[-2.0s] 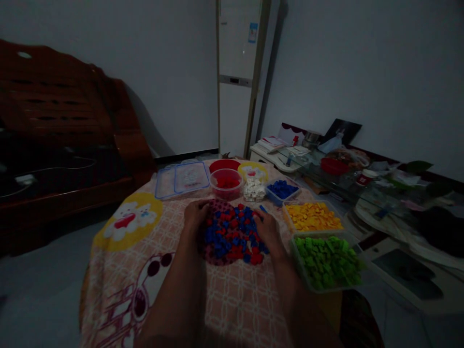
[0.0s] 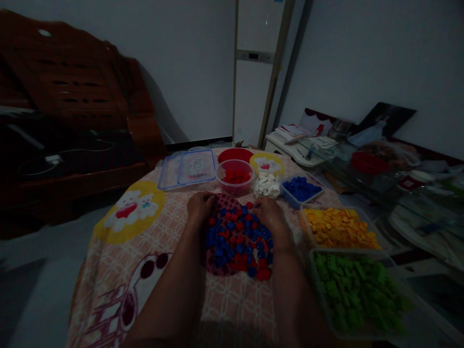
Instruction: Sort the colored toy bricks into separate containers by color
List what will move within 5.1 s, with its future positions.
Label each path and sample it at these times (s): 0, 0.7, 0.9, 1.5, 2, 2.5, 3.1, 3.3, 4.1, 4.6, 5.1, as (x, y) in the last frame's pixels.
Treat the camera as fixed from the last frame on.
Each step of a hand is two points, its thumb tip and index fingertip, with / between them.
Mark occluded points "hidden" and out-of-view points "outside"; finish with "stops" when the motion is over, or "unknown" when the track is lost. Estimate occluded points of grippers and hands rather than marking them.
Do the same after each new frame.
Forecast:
round clear tub of red bricks: (235, 177) (235, 177) (235, 177) (235, 177) (236, 176) (248, 178) stops
square clear box of blue bricks: (301, 191) (301, 191) (301, 191) (301, 191) (302, 189) (293, 188) stops
small clear box of white bricks: (268, 185) (268, 185) (268, 185) (267, 173) (270, 168) stops
left hand: (213, 197)/(215, 196) (212, 197)/(215, 196) (213, 197)/(214, 196) (213, 197)/(215, 197) (225, 194)/(226, 176) (240, 199)/(238, 176) (208, 192)/(210, 188) (210, 196)/(212, 194) stops
right hand: (254, 211)/(254, 209) (298, 190)/(300, 185) (284, 190)/(280, 192) (264, 198)/(266, 184) (287, 194)/(288, 187) (272, 194)/(272, 187) (276, 199)/(273, 201) (270, 215)/(269, 208) (254, 217)/(248, 214) (273, 195)/(271, 191) (273, 193)/(269, 190)

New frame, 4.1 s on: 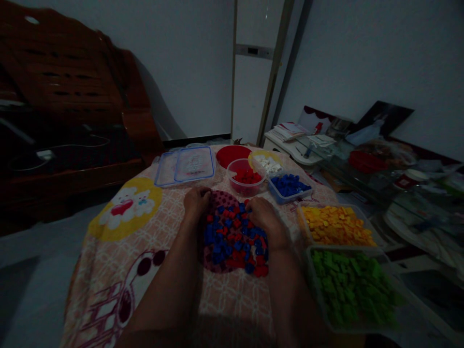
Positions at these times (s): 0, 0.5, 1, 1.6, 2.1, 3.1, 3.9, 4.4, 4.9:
right hand: (252, 215)/(246, 212) (271, 192)/(269, 189) (271, 191)/(267, 188) (242, 212)/(243, 210) (245, 211)/(248, 214) (260, 207)/(256, 208) (270, 191)/(267, 190) (283, 188)/(288, 182) (253, 197)/(247, 195)

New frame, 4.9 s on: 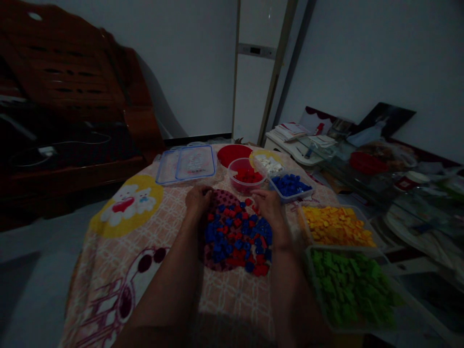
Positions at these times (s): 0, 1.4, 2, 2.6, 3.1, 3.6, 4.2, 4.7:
right hand: (254, 196)/(248, 194) (287, 189)/(288, 185) (270, 215)/(272, 221) (264, 206)/(261, 210) (251, 214)/(248, 215) (283, 188)/(287, 182) (250, 201)/(247, 201) (254, 213)/(251, 215)

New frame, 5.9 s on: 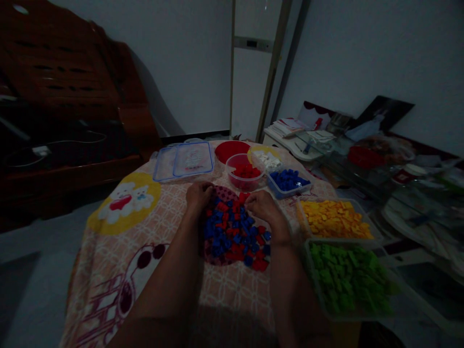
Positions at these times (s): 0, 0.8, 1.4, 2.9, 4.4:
pile of red and blue bricks: (236, 231) (236, 231) (229, 226) (229, 217) (229, 217)
left hand: (210, 188)/(212, 186) (227, 182)/(231, 182) (277, 269)/(284, 253) (202, 187)/(202, 187) (206, 188)/(206, 187)
right hand: (249, 207)/(245, 209) (293, 180)/(298, 169) (300, 175)/(304, 165) (267, 213)/(265, 212) (266, 187)/(263, 185)

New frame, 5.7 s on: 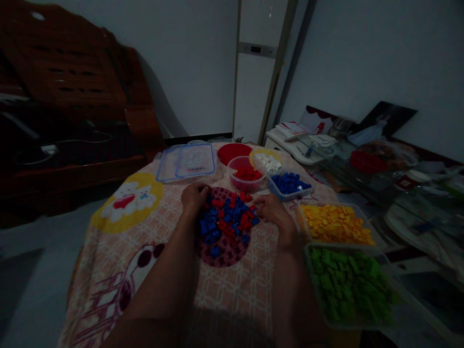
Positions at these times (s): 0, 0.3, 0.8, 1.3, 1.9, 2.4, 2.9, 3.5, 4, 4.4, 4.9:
left hand: (207, 188)/(208, 188) (207, 189)/(208, 188) (208, 188)/(208, 188) (211, 189)/(211, 188) (229, 197)/(231, 195) (228, 197)/(230, 194) (234, 173)/(235, 161) (233, 197)/(237, 196) (231, 191)/(227, 193) (238, 176)/(238, 175) (218, 190)/(218, 188)
right hand: (258, 213)/(252, 206) (262, 207)/(253, 201) (280, 188)/(281, 181) (268, 193)/(264, 194) (261, 213)/(259, 211) (264, 200)/(260, 204) stops

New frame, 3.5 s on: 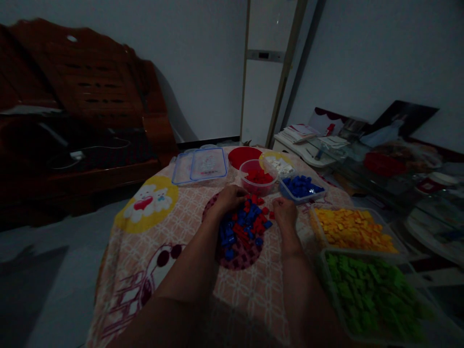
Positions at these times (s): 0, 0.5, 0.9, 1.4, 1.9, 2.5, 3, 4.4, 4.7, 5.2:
left hand: (245, 200)/(249, 199) (243, 193)/(239, 195) (251, 178)/(250, 177) (230, 192)/(230, 191) (240, 213)/(246, 210) (246, 204)/(252, 196) (246, 175)/(246, 173) (247, 204)/(243, 204) (250, 189)/(246, 190) (253, 180)/(253, 172)

